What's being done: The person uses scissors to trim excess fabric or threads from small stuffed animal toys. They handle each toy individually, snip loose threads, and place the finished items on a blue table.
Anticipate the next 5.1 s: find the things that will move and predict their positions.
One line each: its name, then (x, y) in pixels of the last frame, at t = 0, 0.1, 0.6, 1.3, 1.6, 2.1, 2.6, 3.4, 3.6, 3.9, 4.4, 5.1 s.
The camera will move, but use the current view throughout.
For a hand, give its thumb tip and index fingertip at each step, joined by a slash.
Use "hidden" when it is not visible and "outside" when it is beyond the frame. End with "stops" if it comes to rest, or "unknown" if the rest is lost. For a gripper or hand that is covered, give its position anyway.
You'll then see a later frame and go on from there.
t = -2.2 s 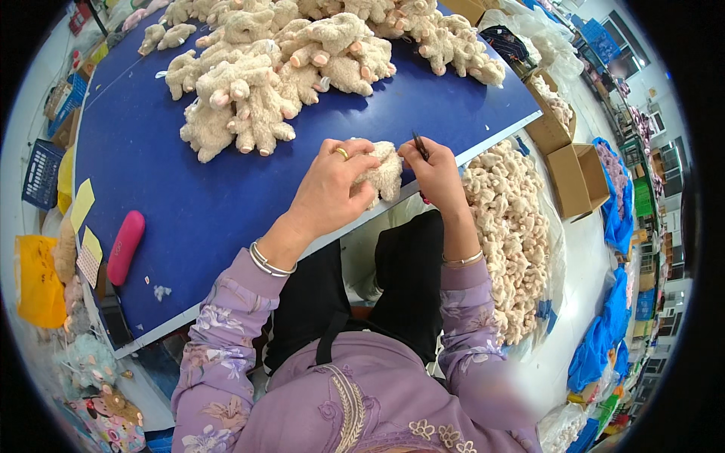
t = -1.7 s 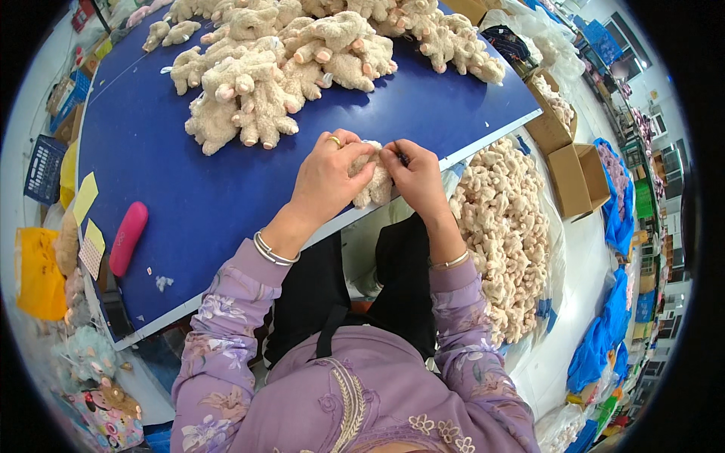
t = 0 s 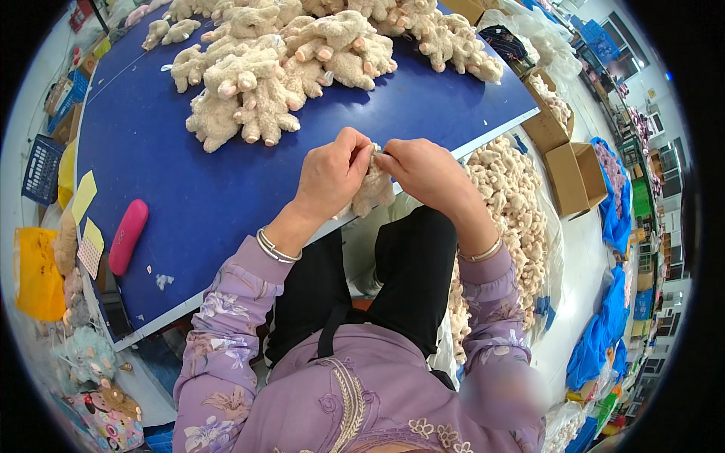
thread snips with red ribbon: hidden hidden (449, 169) (425, 168) (551, 200) hidden hidden hidden hidden hidden hidden (400, 136)
cream plush toy: (373, 185) (373, 184) (379, 169) (382, 134) hidden hidden hidden hidden hidden hidden hidden hidden
cream plush toy: (266, 112) (266, 112) (266, 112) (266, 112) (261, 108) (228, 104) (330, 128) (330, 114) (327, 101) (329, 107) (329, 107) (325, 97)
left hand: (369, 147)/(361, 148) (368, 146)/(359, 148) (378, 180)/(368, 151) (337, 123)/(354, 111) (266, 90)/(248, 72) (250, 116)/(249, 98) (307, 104)/(309, 93) (331, 140)/(323, 99) (332, 123)/(335, 101) (307, 109)/(319, 103) stops
right hand: (384, 159)/(400, 166) (385, 154)/(399, 162) (452, 149)/(432, 162) (420, 167)/(414, 173) (556, 169)/(539, 149) (378, 131)/(375, 132) (375, 136)/(379, 128) (360, 140)/(367, 134) (370, 140)/(378, 131) (372, 141)/(375, 138) (374, 141)/(381, 137) (381, 138)/(379, 142)

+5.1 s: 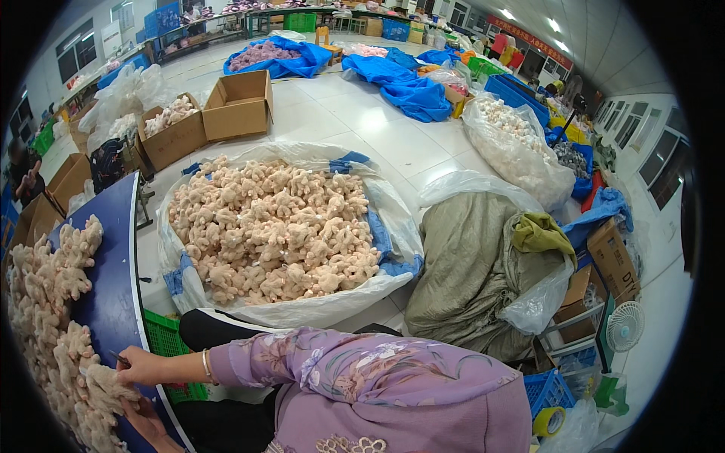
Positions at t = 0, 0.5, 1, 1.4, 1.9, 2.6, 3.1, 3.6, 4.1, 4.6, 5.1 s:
thread snips with red ribbon: (121, 360) hidden hidden hidden hidden (127, 344) (130, 345) (128, 343) (125, 342) (129, 349) (132, 355)
cream plush toy: (109, 388) (110, 390) (111, 384) (115, 390) (117, 382) (116, 374) (117, 375) (119, 365) (114, 367) (110, 281) hidden
left hand: (121, 397)/(121, 388) (118, 396)/(120, 385) (121, 396)/(122, 384) (130, 396)/(126, 387) (127, 391)/(128, 381) (121, 386)/(136, 382) (119, 381)/(140, 379) (141, 375)/(125, 367) (120, 382)/(116, 375) (108, 401)/(107, 399) (119, 433)/(105, 434)
right hand: (122, 377)/(126, 376) (118, 375)/(130, 381) (115, 369)/(129, 379) (117, 364)/(134, 377) (121, 370)/(126, 367) (119, 345)/(125, 361) (123, 355)/(127, 355) (124, 391)/(124, 387) (121, 358)/(122, 355) (119, 271)/(116, 283) (128, 364)/(132, 368)

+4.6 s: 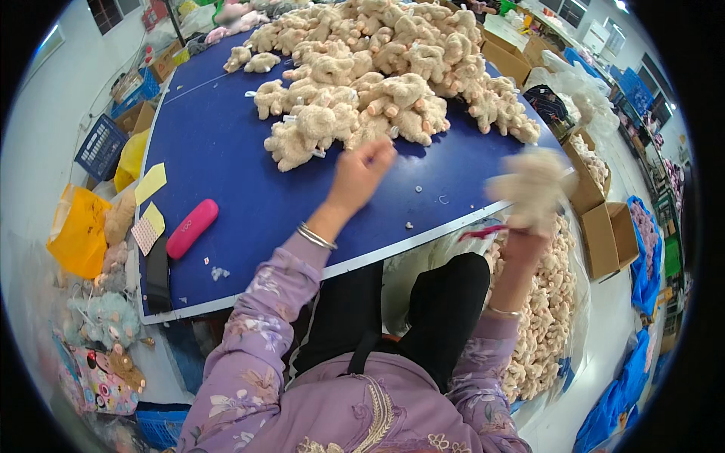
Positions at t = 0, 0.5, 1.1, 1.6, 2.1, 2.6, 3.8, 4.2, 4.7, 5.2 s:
thread snips with red ribbon: (461, 201) (454, 204) (449, 207) (442, 209) (444, 226) (458, 209) (431, 202) (564, 215) (432, 193) (416, 203)
cream plush toy: (325, 122) (353, 139) (405, 182) (395, 193) (391, 183) (389, 181) hidden hidden hidden hidden
cream plush toy: (291, 144) (291, 144) (291, 144) (291, 144) (291, 144) (291, 144) (388, 188) (619, 196) hidden hidden
cream plush toy: hidden hidden (328, 141) (328, 141) (328, 141) (328, 141) (328, 141) (335, 145) (390, 181) (373, 189)
left hand: (386, 152)/(383, 148) (337, 152)/(332, 130) (386, 184)/(387, 158) (382, 180)/(389, 179) (377, 176)/(386, 182) (377, 176)/(385, 178) (370, 167)/(387, 165) (340, 148)/(331, 128) (379, 189)/(371, 171) (373, 167)/(369, 162)
right hand: (544, 203)/(529, 194) (444, 196)/(436, 198) (424, 206)/(429, 193) (414, 205)/(419, 192) (412, 218)/(422, 205) (429, 202)/(440, 196) (404, 199)/(405, 195) (573, 208)/(555, 177) (409, 195)/(417, 188) (396, 203)/(393, 199)

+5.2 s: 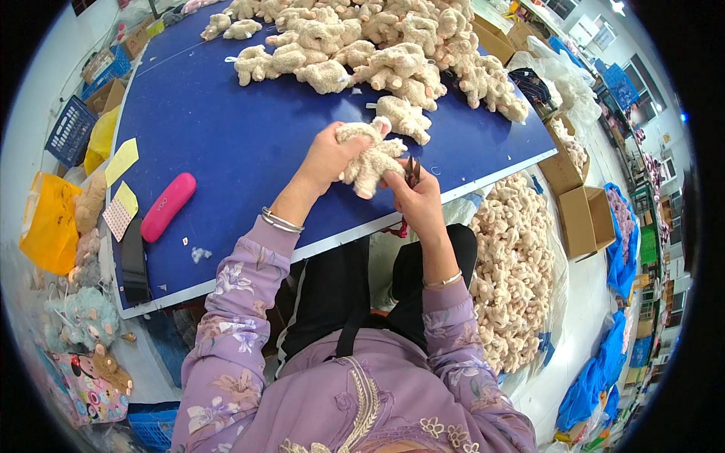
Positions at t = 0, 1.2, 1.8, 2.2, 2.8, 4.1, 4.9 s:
thread snips with red ribbon: (411, 173) (404, 179) (419, 183) (439, 200) (442, 179) (445, 161) (432, 165)
cream plush toy: (402, 118) (373, 148) (379, 145) (380, 152) (381, 156) (559, 273) hidden
cream plush toy: (324, 76) (324, 76) (324, 76) (324, 76) (324, 76) (324, 76) (377, 153)
left hand: (366, 135)/(360, 131) (364, 126)/(376, 139) (365, 136)/(377, 136) (369, 138)/(380, 138) (372, 141)/(381, 134) (387, 150)/(385, 134) (359, 132)/(369, 143)
right hand: (390, 173)/(387, 169) (388, 174)/(394, 161) (388, 182)/(396, 165) (408, 193)/(413, 182) (415, 174)/(421, 172) (428, 156)/(426, 159) (422, 161)/(411, 163)

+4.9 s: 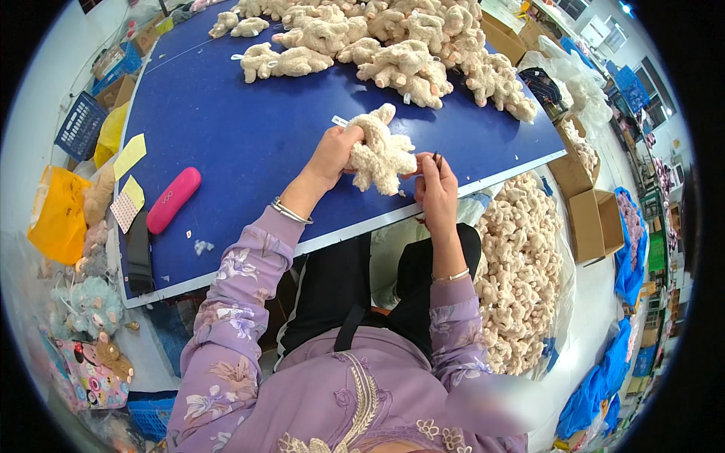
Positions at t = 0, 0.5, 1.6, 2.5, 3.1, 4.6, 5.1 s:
thread snips with red ribbon: (436, 164) (430, 172) (423, 188) hidden hidden hidden (443, 158)
cream plush toy: (379, 151) (381, 154) (386, 141) (644, 197) hidden hidden hidden
cream plush toy: (426, 86) (426, 86) (426, 86) (426, 86) (423, 86) (650, 258) hidden
cream plush toy: (397, 61) (397, 61) (397, 61) (397, 61) (397, 61) (397, 61) (407, 131)
left hand: (363, 130)/(373, 141) (364, 133)/(373, 145) (386, 140)/(397, 133) (377, 131)/(384, 127) (377, 135)/(385, 133) (376, 127)/(385, 129) (383, 133)/(393, 139)
right hand: (426, 160)/(416, 161) (400, 165)/(406, 147) (411, 180)/(416, 164) (516, 131)/(497, 121) (421, 105)/(432, 96) (450, 140)/(458, 134) (434, 153)/(432, 144)

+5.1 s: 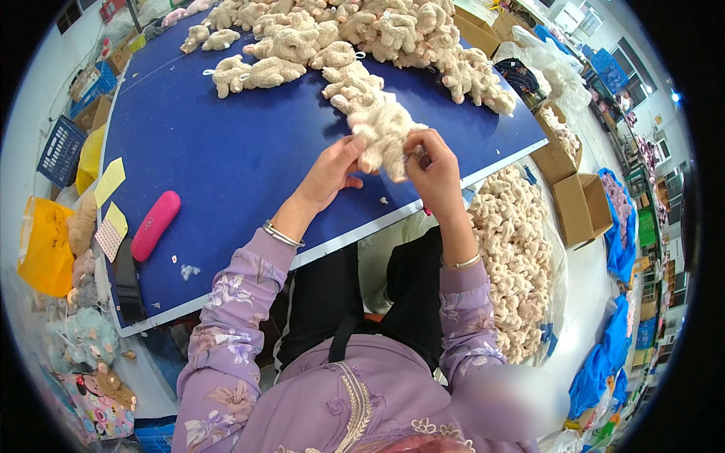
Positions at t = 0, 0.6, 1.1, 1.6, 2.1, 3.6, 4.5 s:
thread snips with red ribbon: (424, 160) (413, 170) (420, 151) (427, 132) (441, 158) (435, 147) (438, 162)
cream plush toy: (385, 136) (378, 143) (553, 267) hidden hidden hidden hidden
cream plush toy: (356, 95) (356, 95) (356, 95) (389, 139) (365, 145) (381, 154) hidden
cream plush toy: (348, 76) (348, 76) (348, 76) (348, 76) (348, 76) (348, 76) (362, 88)
left hand: (361, 139)/(372, 145) (376, 151)/(378, 139) (345, 129)/(347, 126) (351, 130)/(345, 121) (364, 144)/(372, 144) (383, 166)/(388, 166) (354, 102)/(343, 89)
right hand: (415, 155)/(412, 147) (393, 166)/(391, 165) (390, 111)/(400, 100) (404, 139)/(396, 133) (436, 145)/(421, 150) (413, 141)/(408, 146) (421, 157)/(416, 161)

